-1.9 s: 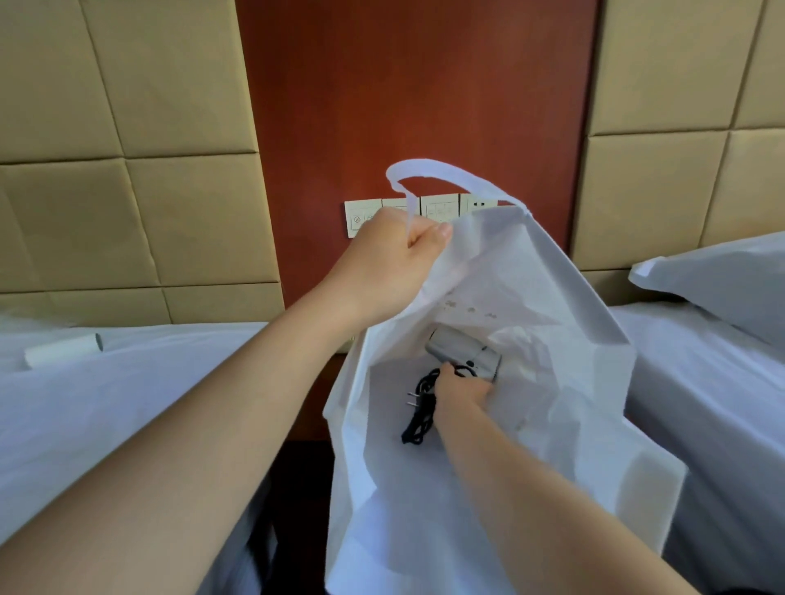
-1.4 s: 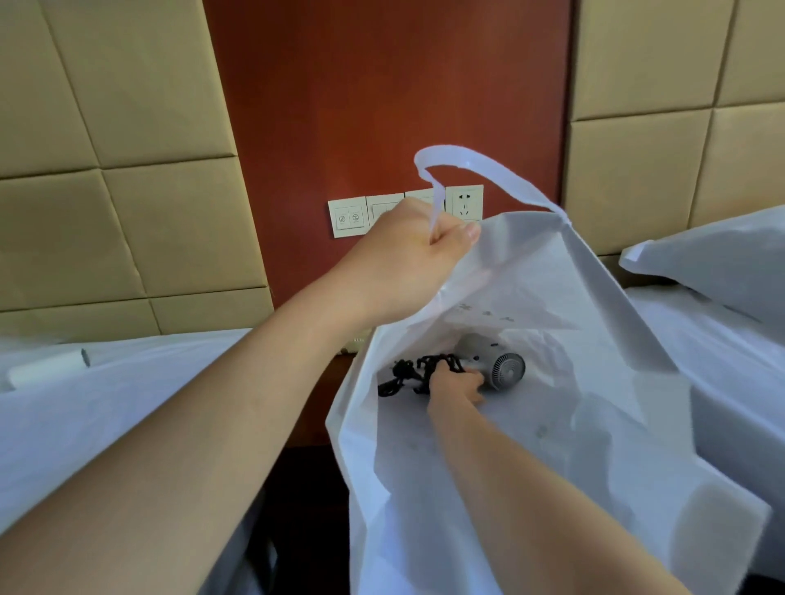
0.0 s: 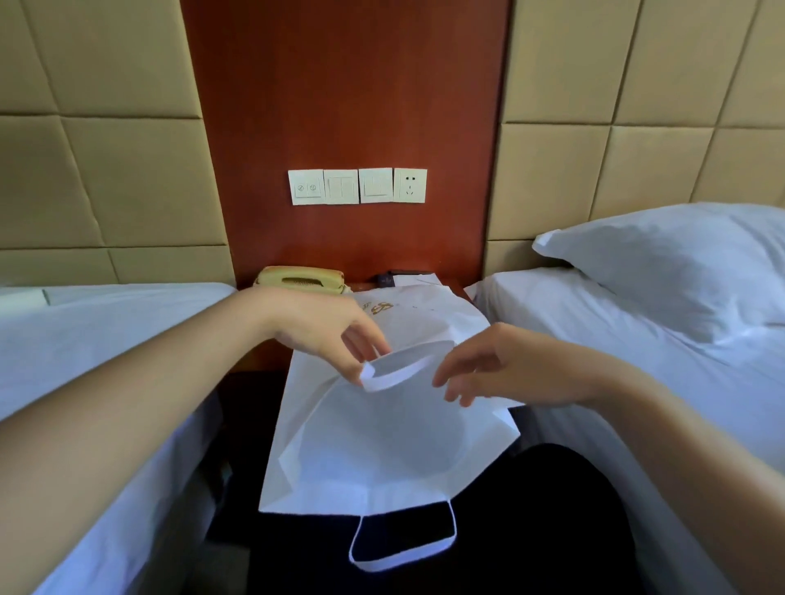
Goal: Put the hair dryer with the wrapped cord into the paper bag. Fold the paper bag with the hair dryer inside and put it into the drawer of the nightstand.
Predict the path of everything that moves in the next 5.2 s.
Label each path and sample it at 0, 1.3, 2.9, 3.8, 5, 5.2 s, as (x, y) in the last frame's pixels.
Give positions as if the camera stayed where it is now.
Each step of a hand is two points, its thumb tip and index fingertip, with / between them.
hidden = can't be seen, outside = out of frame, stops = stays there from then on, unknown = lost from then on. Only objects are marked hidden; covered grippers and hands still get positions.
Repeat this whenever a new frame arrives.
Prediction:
white paper bag with gold logo: (392, 399) (389, 392) (386, 268) (396, 260) (400, 291) (399, 315)
left hand: (366, 382)/(395, 366) (267, 410)/(268, 424) (270, 233)/(294, 223) (306, 201)/(306, 220) (316, 279)/(317, 294) (301, 297)/(299, 312)
right hand: (445, 382)/(433, 392) (479, 394)/(482, 396) (477, 247)/(471, 238) (488, 240)/(486, 250) (479, 270)/(477, 264) (492, 296)/(490, 275)

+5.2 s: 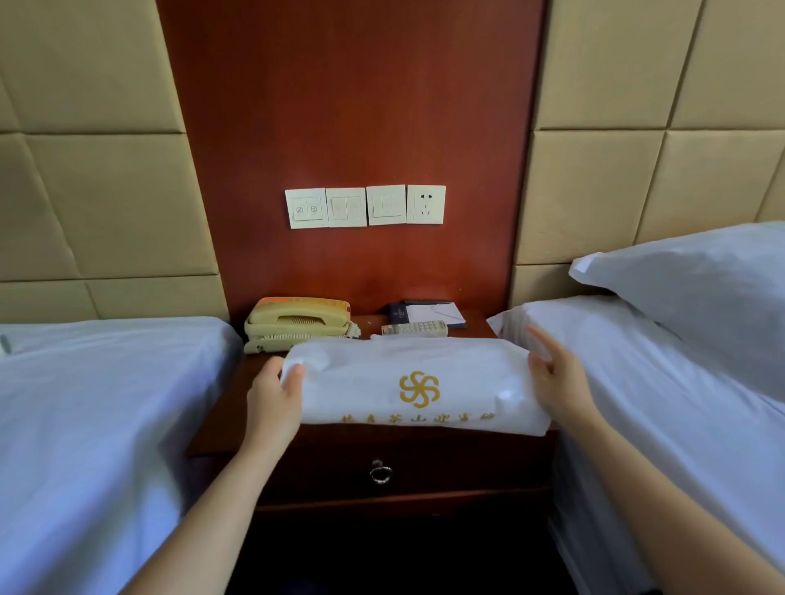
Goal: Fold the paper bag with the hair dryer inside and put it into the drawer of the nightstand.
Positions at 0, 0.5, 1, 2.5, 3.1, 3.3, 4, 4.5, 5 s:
white paper bag with gold logo: (417, 384) (418, 404) (415, 401) (399, 383) stops
wooden drawer with ring pull: (380, 469) (380, 469) (380, 469) (380, 469) (380, 469) (380, 469) (381, 470) (379, 495) outside
left hand: (292, 363)/(288, 384) (309, 377)/(294, 403) (308, 383)/(312, 388) (400, 384)/(371, 346) (396, 384)/(366, 349) (378, 388)/(362, 361) (338, 510)/(330, 468) (319, 503)/(308, 451) (328, 567)/(311, 591)
right hand: (537, 356)/(532, 327) (510, 373)/(517, 370) (517, 377)/(503, 374) (406, 378)/(423, 339) (407, 378)/(432, 336) (423, 372)/(438, 345) (384, 480)/(389, 479) (376, 487)/(380, 516) (431, 542)/(446, 555)

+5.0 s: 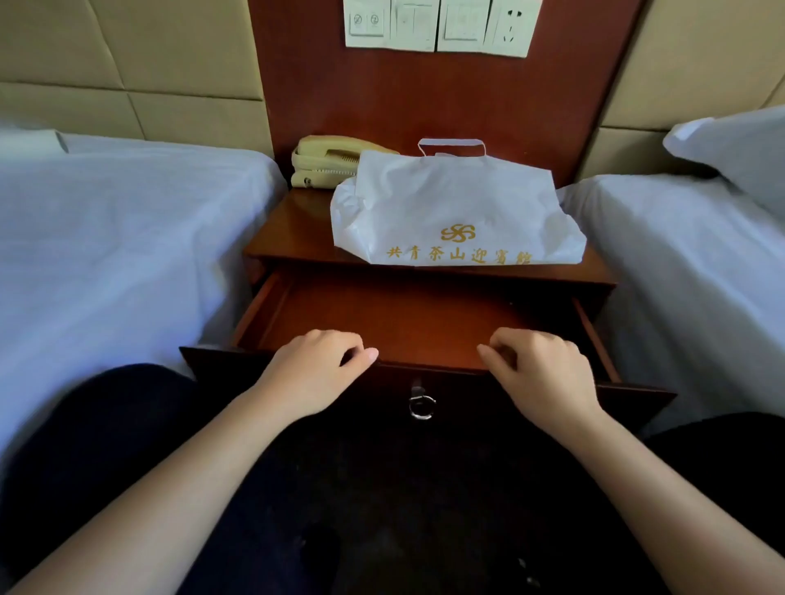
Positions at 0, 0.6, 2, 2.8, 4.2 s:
white paper bag with gold logo: (454, 211) (454, 211) (461, 221) (427, 350) (424, 323)
wooden drawer with ring pull: (422, 393) (423, 436) stops
left hand: (379, 344)/(359, 364) (413, 299)/(396, 330) (357, 183)/(357, 202) (297, 297)/(290, 327) (429, 382)/(433, 327)
right hand: (477, 340)/(488, 355) (479, 294)/(490, 325) (550, 183)/(550, 189) (541, 307)/(537, 313) (447, 391)/(432, 315)

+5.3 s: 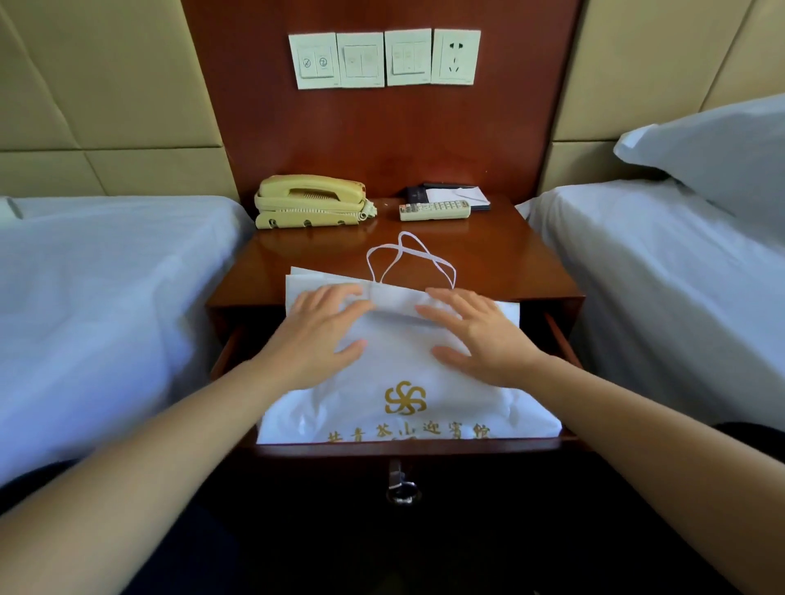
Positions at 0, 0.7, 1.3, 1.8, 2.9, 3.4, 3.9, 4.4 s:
white paper bag with gold logo: (405, 366) (402, 388) (400, 389) (392, 376) (392, 345) (391, 316) hidden hidden
wooden drawer with ring pull: (401, 478) (401, 478) (401, 478) (401, 478) (399, 411) (394, 353) (396, 327) (395, 329)
left hand: (366, 341)/(371, 306) (402, 376)/(393, 322) (408, 349)/(391, 347) (379, 319)/(344, 309) (398, 394)/(383, 351) (397, 333)/(375, 279) (394, 316)/(380, 279) (390, 239)/(364, 262)
right hand: (431, 346)/(418, 310) (417, 354)/(414, 318) (420, 327)/(425, 350) (443, 314)/(447, 306) (392, 348)/(405, 336) (410, 338)/(422, 278) (409, 320)/(422, 287) (418, 253)/(423, 263)

